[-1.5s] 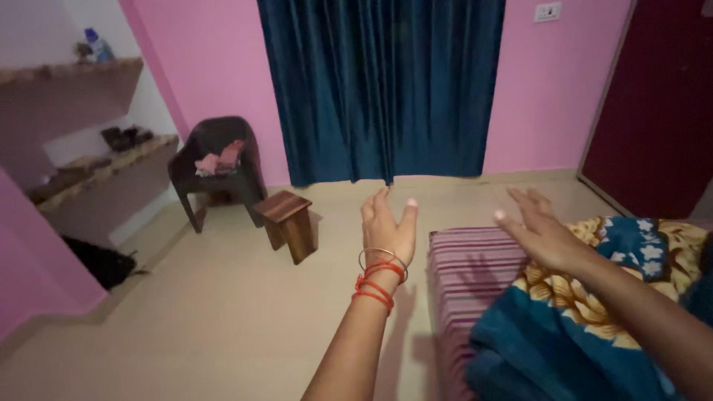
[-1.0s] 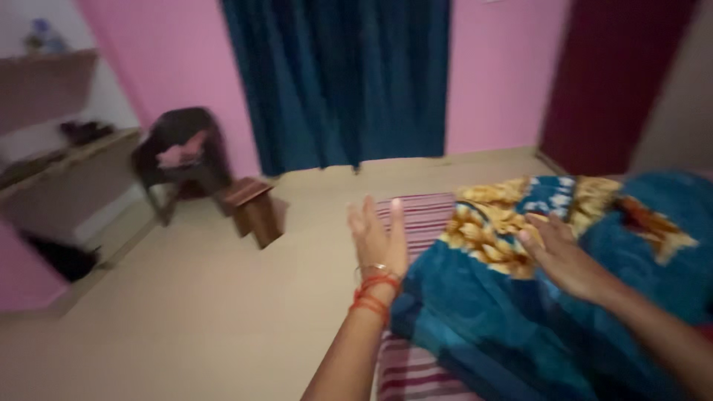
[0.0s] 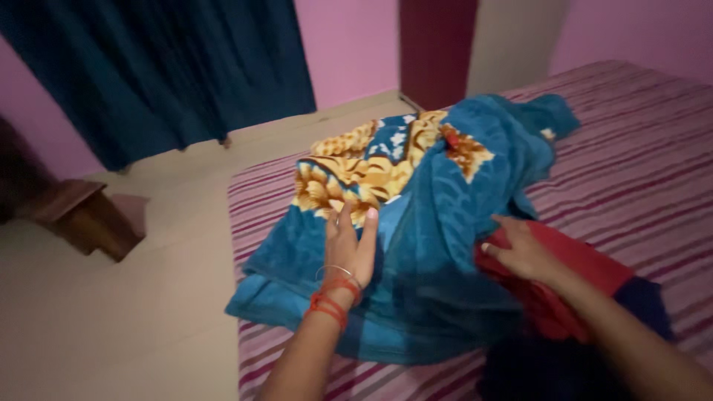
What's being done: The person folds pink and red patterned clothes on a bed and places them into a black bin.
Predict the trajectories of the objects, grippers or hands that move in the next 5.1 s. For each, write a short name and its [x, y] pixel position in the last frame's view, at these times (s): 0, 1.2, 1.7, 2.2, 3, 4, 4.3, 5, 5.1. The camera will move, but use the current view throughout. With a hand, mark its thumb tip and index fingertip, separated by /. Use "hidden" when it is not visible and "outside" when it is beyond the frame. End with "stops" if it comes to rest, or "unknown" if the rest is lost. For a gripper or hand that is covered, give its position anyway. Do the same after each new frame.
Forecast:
red drawstring garment: [563, 273] [462, 228] [362, 292] [356, 311] [258, 228] [301, 283] [305, 282] [276, 236] [280, 230]
left hand: [373, 214]/[345, 201] [374, 240]/[356, 236] [259, 303]/[270, 296] [301, 334]/[316, 354] [226, 265]/[229, 253] [287, 363]/[279, 357] [282, 364]/[280, 359] stops
right hand: [487, 248]/[498, 215] [471, 188]/[469, 198] [291, 280]/[284, 266] [339, 309]/[348, 272] [305, 227]/[293, 211] [341, 353]/[326, 301] [339, 318]/[340, 310] [294, 248]/[276, 215] [306, 286]/[295, 250]

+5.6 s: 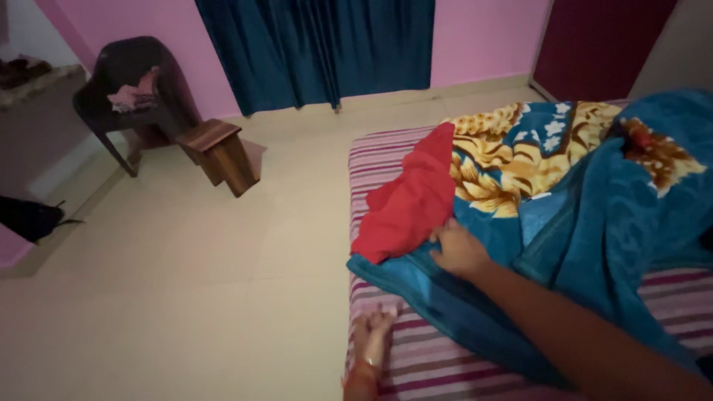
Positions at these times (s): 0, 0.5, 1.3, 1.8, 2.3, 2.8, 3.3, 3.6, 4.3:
red drawstring garment: [412, 200] [418, 196] [410, 198] [401, 236] [397, 253] [396, 274] [408, 314] [414, 320] [421, 316]
left hand: [391, 311]/[379, 307] [384, 233]/[363, 230] [370, 272]/[360, 274] [361, 288]/[344, 298] [377, 322]/[376, 304] [368, 336]/[367, 340] [369, 337]/[371, 346] [382, 351]/[373, 345] [379, 347]/[370, 343]
right hand: [433, 255]/[436, 242] [409, 237]/[406, 231] [394, 262]/[396, 258] [392, 314]/[396, 307] [416, 252]/[419, 224] [425, 280]/[414, 255] [447, 327]/[441, 316] [401, 280]/[401, 268] [408, 288]/[423, 279]

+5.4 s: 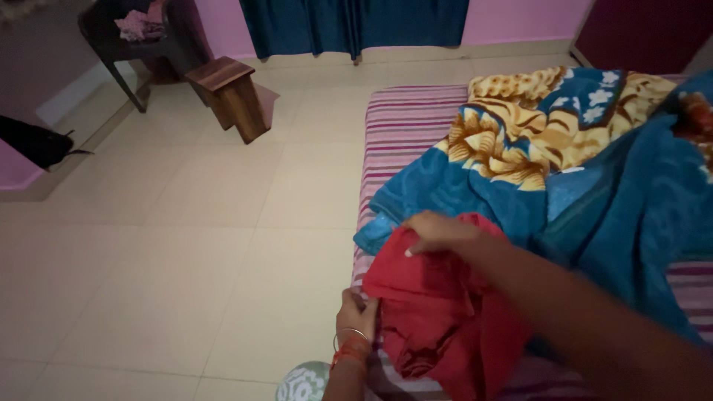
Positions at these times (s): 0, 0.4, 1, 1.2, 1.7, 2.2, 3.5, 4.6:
red drawstring garment: [440, 306] [403, 231] [389, 166] [365, 170] [395, 130] [409, 223] stops
left hand: [376, 296]/[363, 295] [351, 177]/[346, 163] [365, 23]/[327, 6] [345, 18]/outside [321, 7]/outside [391, 259]/[391, 257] [408, 299]/[386, 281] [399, 282]/[388, 278]
right hand: [414, 256]/[402, 219] [398, 142]/[393, 130] outside outside outside [461, 234]/[465, 222] [443, 282]/[430, 231] [446, 272]/[470, 249]

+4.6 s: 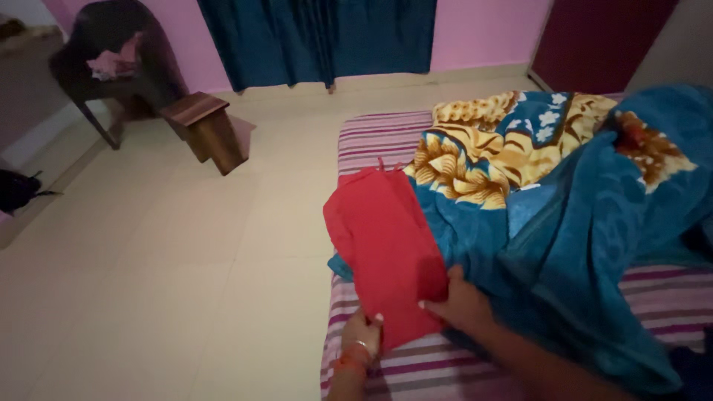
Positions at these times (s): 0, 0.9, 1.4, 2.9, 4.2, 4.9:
red drawstring garment: [387, 251] [368, 215] [367, 215] [397, 255] [397, 253] [399, 249]
left hand: [382, 315]/[371, 311] [376, 280]/[340, 234] [375, 302]/[351, 248] [351, 258]/[343, 236] [393, 255]/[371, 230] [387, 266]/[359, 274]
right hand: [426, 302]/[448, 276] [407, 257]/[385, 213] [397, 251]/[374, 227] [392, 237]/[384, 222] [391, 267]/[384, 234] [400, 264]/[403, 223]

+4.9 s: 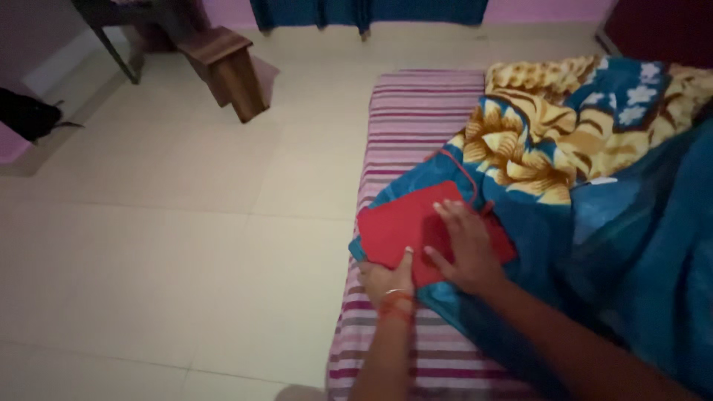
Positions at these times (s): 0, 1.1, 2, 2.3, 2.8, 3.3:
red drawstring garment: [426, 232] [372, 164] outside outside outside outside
left hand: [409, 248]/[376, 251] [328, 200]/[337, 181] [57, 9]/[77, 19] outside outside outside
right hand: [425, 250]/[436, 205] [444, 157]/[424, 151] outside outside outside outside

